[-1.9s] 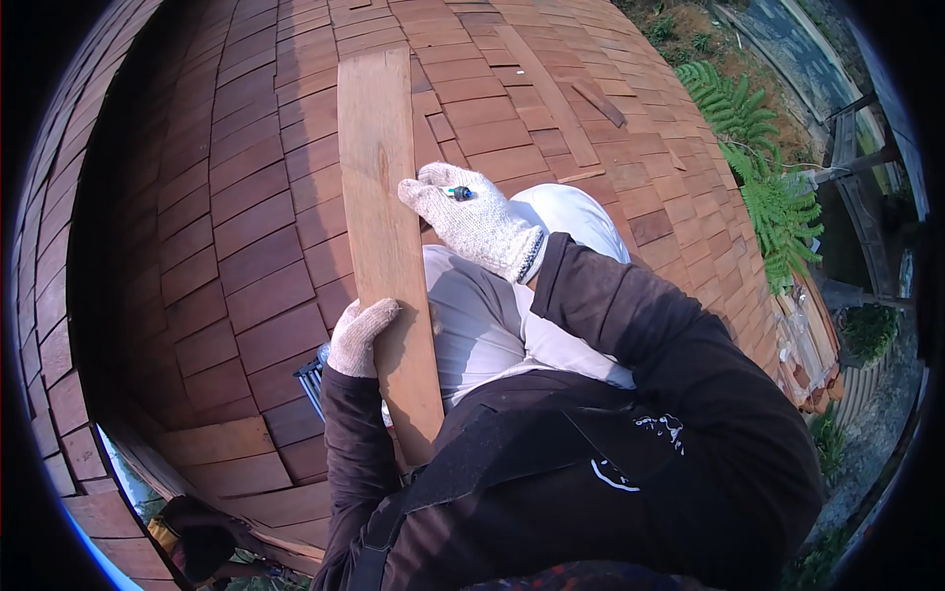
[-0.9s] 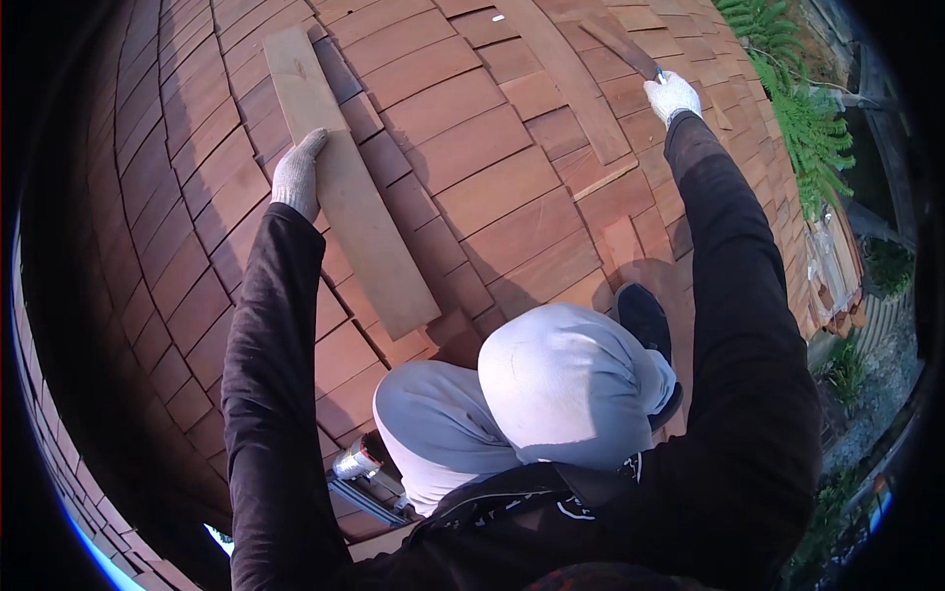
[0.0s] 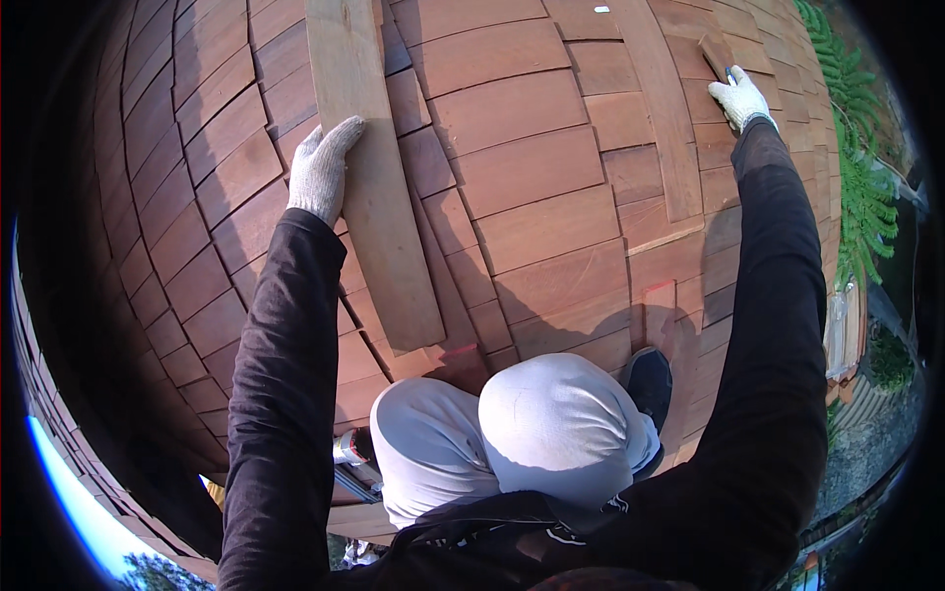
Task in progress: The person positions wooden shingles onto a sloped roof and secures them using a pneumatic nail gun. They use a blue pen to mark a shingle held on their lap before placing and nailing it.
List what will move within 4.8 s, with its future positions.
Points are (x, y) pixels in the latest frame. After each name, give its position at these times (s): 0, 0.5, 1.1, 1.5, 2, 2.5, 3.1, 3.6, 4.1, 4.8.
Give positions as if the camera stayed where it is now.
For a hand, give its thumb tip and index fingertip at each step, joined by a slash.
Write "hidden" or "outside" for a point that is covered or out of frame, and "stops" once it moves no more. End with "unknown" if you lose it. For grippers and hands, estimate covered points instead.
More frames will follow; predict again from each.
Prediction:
long light wooden shingle: (369, 160) (379, 141) (180, 410) (415, 493) (492, 505) (501, 488) (452, 535) (456, 553) (466, 557) outside
short dark brown shingle: (718, 61) (729, 96) outside outside (479, 561) (499, 570) (474, 573) (483, 586) (487, 589) outside
blue pen: (732, 77) (751, 115) (734, 537) outside (491, 563) outside outside outside outside outside
left hand: (353, 122)/(360, 119) (367, 109)/(375, 107) (130, 438)/(126, 341) (408, 518)/(407, 466) (438, 504)/(460, 491) (448, 506)/(465, 486) (432, 546)/(450, 517) (443, 561)/(455, 531) (443, 554)/(449, 535) outside/(438, 568)
right hand: (713, 87)/(731, 71) (741, 115)/(745, 102) (799, 538)/(779, 544) outside (495, 558)/(458, 562) outside (572, 579)/(570, 554) outside/(625, 581) outside/(642, 584) outside

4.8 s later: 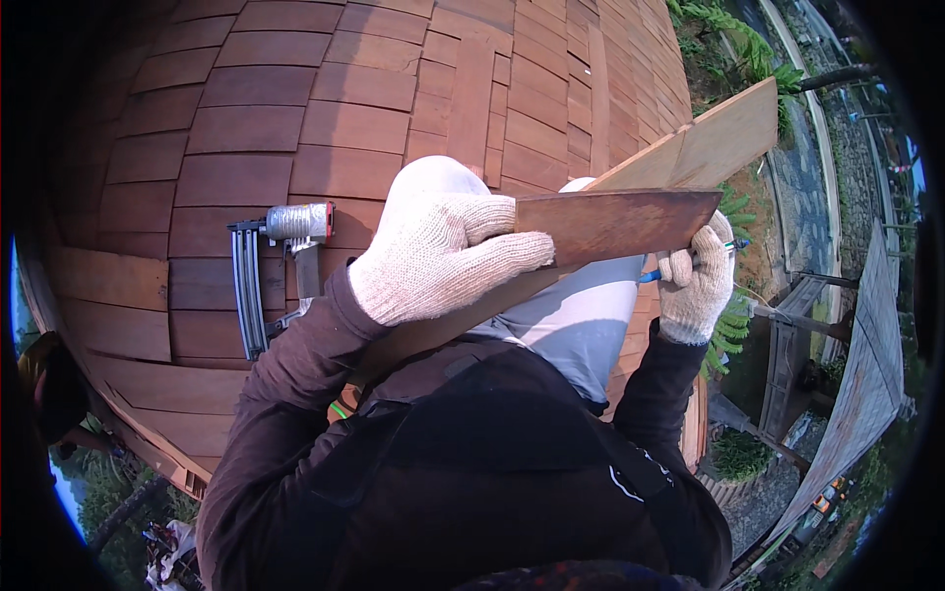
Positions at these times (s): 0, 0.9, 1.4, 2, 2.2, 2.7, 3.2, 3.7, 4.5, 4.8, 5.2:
long light wooden shingle: (569, 229) (555, 202) (547, 196) (554, 199) (558, 212) (561, 223) (558, 212) (553, 198) (493, 173) (294, 154) (118, 383)
short dark brown shingle: (616, 226) (592, 207) (591, 196) (596, 202) (600, 213) (601, 221) (600, 215) (595, 206) (598, 134) (578, 10) (520, 50)
blue pen: (694, 260) (695, 259) (704, 266) (759, 298) (706, 227) (678, 203) (726, 200) (767, 197) (697, 200) (618, 132) (588, 127)
left hand: (542, 251)/(522, 233) (512, 221)/(506, 216) (507, 214)/(507, 214) (523, 219)/(502, 222) (527, 228)/(500, 231) (528, 239)/(503, 241) (526, 228)/(507, 232) (518, 225)/(507, 228) (471, 191)/(472, 187) (310, 150)/(319, 151) (115, 308)/(127, 306)
right hand: (704, 229)/(699, 205) (695, 223)/(688, 198) (746, 245)/(726, 217) (824, 283)/(785, 220) (763, 224)/(746, 169) (702, 171)/(679, 126) (757, 170)/(737, 130) (799, 176)/(785, 141) (707, 143)/(692, 133) (660, 61)/(655, 70) (587, 61)/(584, 69)

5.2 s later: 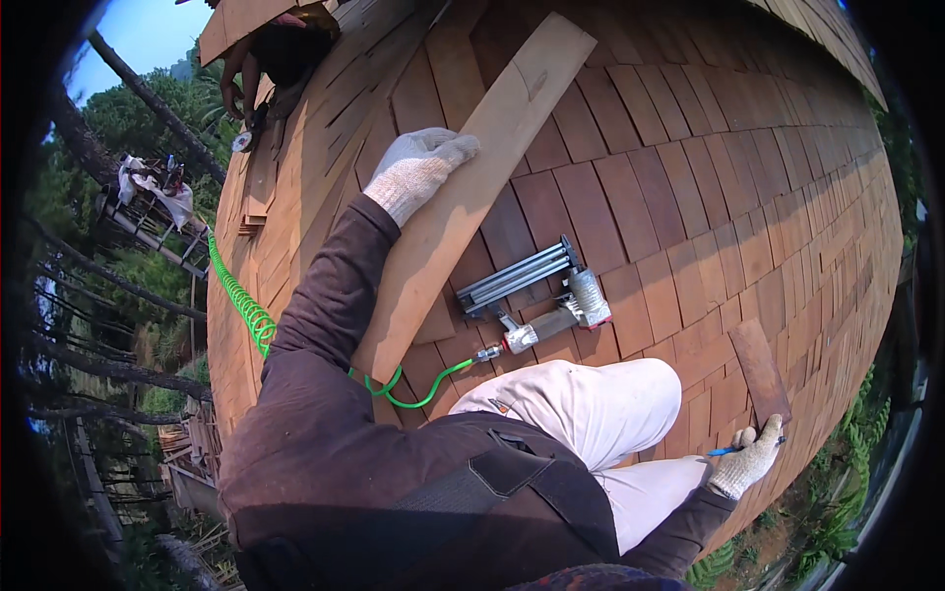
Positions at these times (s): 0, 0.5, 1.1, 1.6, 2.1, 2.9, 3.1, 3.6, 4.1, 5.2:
long light wooden shingle: (465, 192) (346, 133) (344, 149) (338, 155) (343, 125) (298, 165) (298, 165) hidden hidden hidden
short dark brown shingle: (760, 372) (756, 375) (753, 376) (757, 376) (763, 379) (718, 361) (699, 348) (689, 356) (702, 320) (709, 334)
blue pen: (735, 448) (734, 451) (732, 451) (735, 452) (735, 456) (738, 354) (704, 350) (712, 381) (730, 349) (751, 366)
left hand: (471, 144)/(462, 150) (342, 106)/(338, 110) (354, 133)/(352, 128) (346, 126)/(342, 132) (343, 125)/(339, 125) (416, 102)/(399, 72) (640, 279)/(656, 226) (679, 368)/(684, 358) (682, 291)/(677, 289) (713, 493)/(790, 465)
right hand: (776, 416)/(770, 417) (775, 416)/(769, 420) (773, 415)/(767, 418) (777, 420)/(770, 419) (776, 425)/(772, 426) (734, 365)/(738, 355) (705, 362)/(706, 351) (696, 364)/(699, 358) (729, 355)/(731, 342) (743, 353)/(747, 346)

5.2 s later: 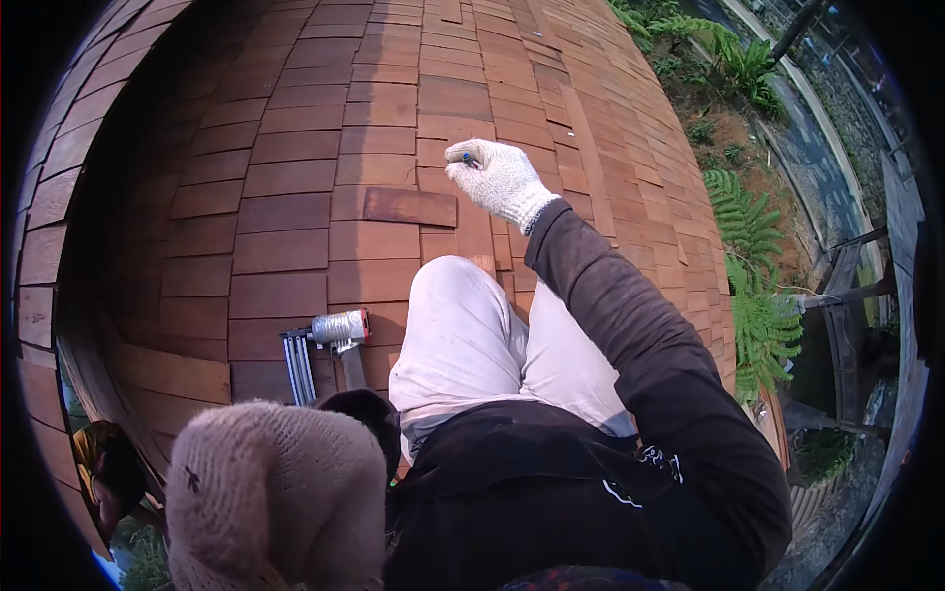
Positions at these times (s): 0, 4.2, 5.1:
blue pen: (468, 160) (459, 172) (460, 178)

